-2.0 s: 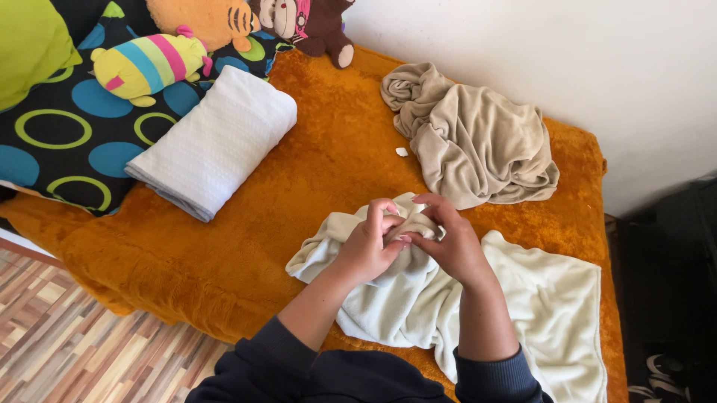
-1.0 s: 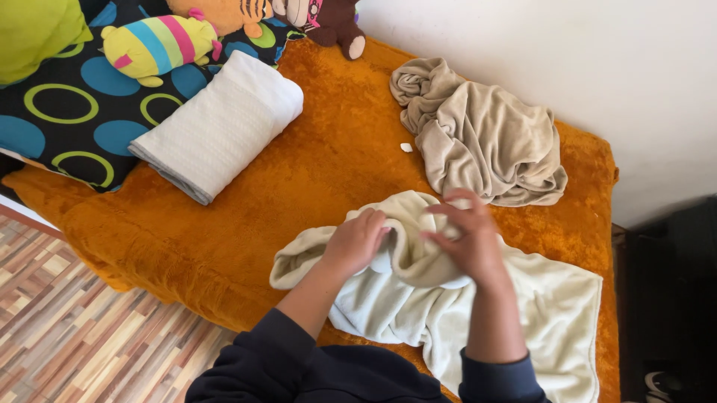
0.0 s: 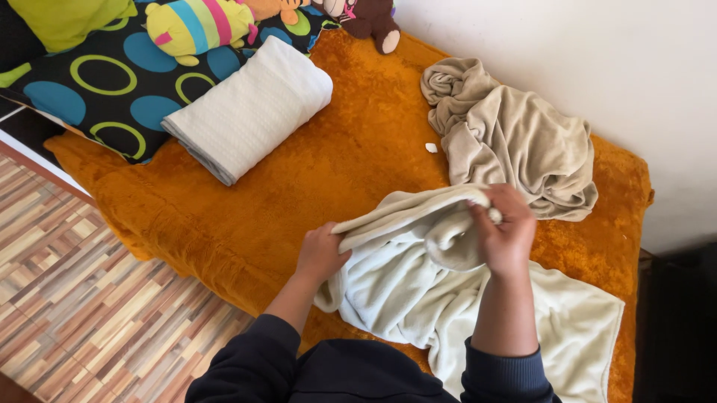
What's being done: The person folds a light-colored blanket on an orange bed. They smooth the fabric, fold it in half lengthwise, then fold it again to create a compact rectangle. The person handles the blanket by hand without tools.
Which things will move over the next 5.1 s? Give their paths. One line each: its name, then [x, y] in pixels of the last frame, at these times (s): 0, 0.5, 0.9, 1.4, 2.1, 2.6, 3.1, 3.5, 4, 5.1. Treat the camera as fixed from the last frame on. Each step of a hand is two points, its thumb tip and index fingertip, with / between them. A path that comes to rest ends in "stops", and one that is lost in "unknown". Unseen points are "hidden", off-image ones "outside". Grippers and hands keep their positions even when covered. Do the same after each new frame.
cream fleece blanket: [443, 280] [441, 270] [440, 268] [444, 265] [438, 262] [394, 248] [285, 212] [200, 181] [154, 152] [159, 160]
left hand: [351, 250]/[344, 237] [293, 240]/[289, 242] [312, 213]/[314, 213] [286, 215]/[290, 216] [263, 204]/[262, 196] [295, 277]/[283, 229] [131, 219]/[125, 219] [41, 193]/[39, 195] [4, 148]/outside [33, 180]/[22, 169]
right hand: [467, 200]/[470, 201] [533, 184]/[535, 190] [519, 196]/[526, 178] [573, 204]/[575, 189] [535, 188]/[543, 174] [414, 142]/[409, 127] [332, 95]/[314, 71] [277, 49]/[256, 21] [222, 16]/outside [172, 55]/[170, 40]

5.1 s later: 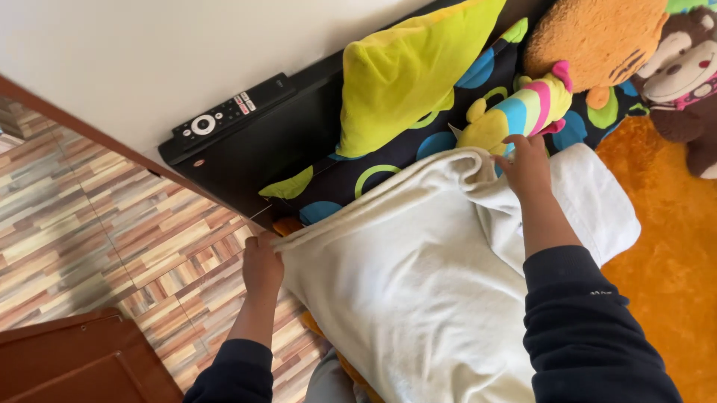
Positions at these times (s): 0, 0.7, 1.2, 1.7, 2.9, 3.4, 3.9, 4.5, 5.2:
cream fleece blanket: [420, 285] [447, 305] [465, 283] [483, 257] [510, 276] [491, 298] [511, 323] [511, 308] [552, 356]
left hand: [278, 255]/[271, 237] [530, 199]/[540, 154] [549, 146]/[559, 135] [613, 86]/[614, 78] [456, 177]/[459, 155] [353, 227]/[342, 215] [358, 216]/[332, 217] [306, 189]/[299, 185] [373, 238]/[377, 215]
right hand: [495, 158]/[505, 139] [549, 158]/[563, 149] [572, 210]/[578, 209] [636, 163]/[639, 169] [487, 212]/[491, 181] [464, 336]/[465, 325] [435, 376]/[436, 370] outside outside

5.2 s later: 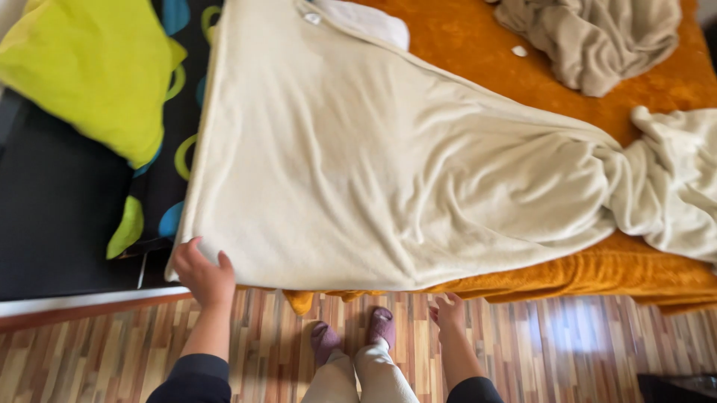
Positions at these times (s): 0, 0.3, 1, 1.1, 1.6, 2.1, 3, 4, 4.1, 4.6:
cream fleece blanket: [420, 168] [420, 168] [420, 168] [420, 168] [420, 168] [420, 168] [420, 168] [420, 168] [420, 168] [621, 162]
left hand: [219, 253]/[196, 239] [333, 223]/[327, 200] [531, 220]/[526, 193] [552, 220]/[547, 194] [625, 202]/[626, 172] [708, 201]/[715, 160] outside outside outside outside
right hand: [439, 296]/[447, 294] [505, 290]/[518, 289] [691, 261]/outside [709, 263]/outside outside outside outside outside outside outside

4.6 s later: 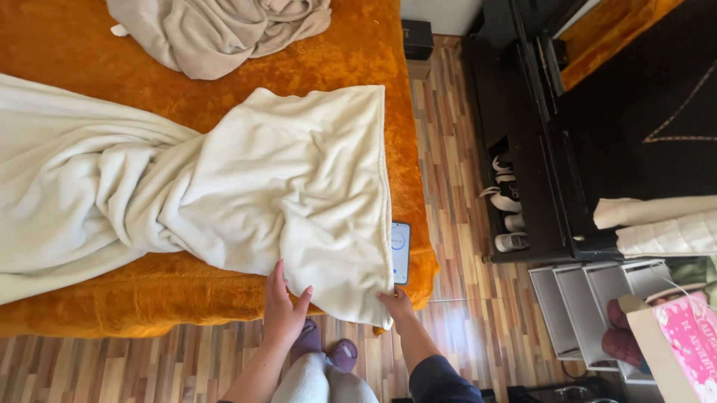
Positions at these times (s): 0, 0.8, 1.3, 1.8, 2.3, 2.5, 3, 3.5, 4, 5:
cream fleece blanket: [174, 196] [111, 207] [103, 226] [142, 255] [162, 251] [217, 253] [294, 208] [321, 196] [287, 235] [288, 275]
left hand: [308, 288]/[281, 261] [326, 284]/[332, 251] [376, 275]/[371, 258] [427, 302]/[425, 268] [396, 368]/[397, 317] [415, 309]/[380, 290] [379, 274]/[347, 293] [393, 253]/[407, 249] [360, 307]/[319, 321] [424, 307]/[412, 303]
right hand: [378, 292]/[389, 288] [341, 243]/[344, 244] [376, 227]/[377, 209] [384, 206]/[374, 203] [389, 194]/[381, 191] [391, 174]/[378, 185] [481, 63]/[437, 41] [507, 61]/[459, 31] [468, 129]/[445, 87] [400, 169]/[394, 182]

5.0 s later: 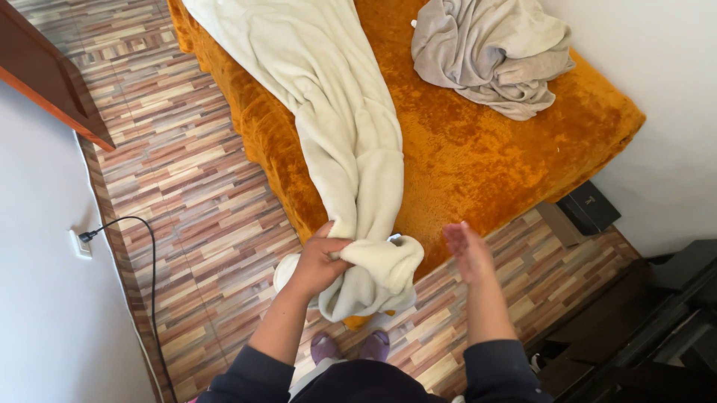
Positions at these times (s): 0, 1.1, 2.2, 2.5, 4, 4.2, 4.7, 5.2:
cream fleece blanket: [342, 140] [342, 149] [410, 141] [406, 149] [415, 166] [427, 167] [413, 181] [442, 189]
left hand: [363, 259]/[361, 245] [338, 294]/[341, 276] [389, 275]/[370, 266] [388, 288]/[373, 274] [386, 325]/[381, 328] [410, 314]/[400, 320] [430, 338]/[416, 334] [433, 312]/[415, 301]
right hand: [463, 221]/[450, 225] [417, 247]/[418, 229] [612, 136]/[617, 139] [588, 157]/[574, 136] [583, 178]/[571, 184] [571, 191]/[581, 180] [550, 268]/[533, 257] [586, 201]/[568, 193]

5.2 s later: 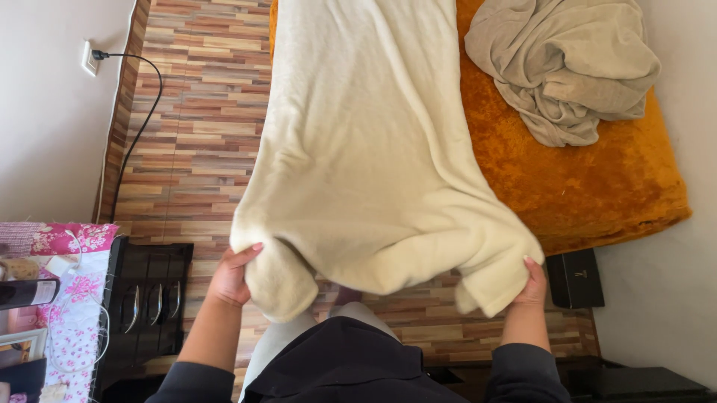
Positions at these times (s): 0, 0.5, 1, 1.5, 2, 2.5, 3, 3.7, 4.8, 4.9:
cream fleece blanket: [370, 151] [373, 166] [370, 166] [366, 128] [351, 76] [331, 37] [318, 14] [322, 20] stops
left hand: [268, 243]/[266, 229] [229, 252]/[217, 247] [277, 282]/[283, 258] [243, 222]/[223, 197] [171, 142]/[166, 128] [186, 99]/[183, 72] [352, 140]/[353, 106] [349, 113]/[347, 109] [345, 121]/[350, 116] [346, 119]/[351, 116]
right hand: [522, 254]/[516, 241] [572, 281]/[573, 278] [523, 271]/[519, 250] [542, 238]/[560, 230] [556, 168]/[580, 163] [506, 138]/[518, 128] [372, 118]/[381, 101] [382, 121]/[401, 107] [356, 124]/[348, 100] [358, 125]/[353, 104]

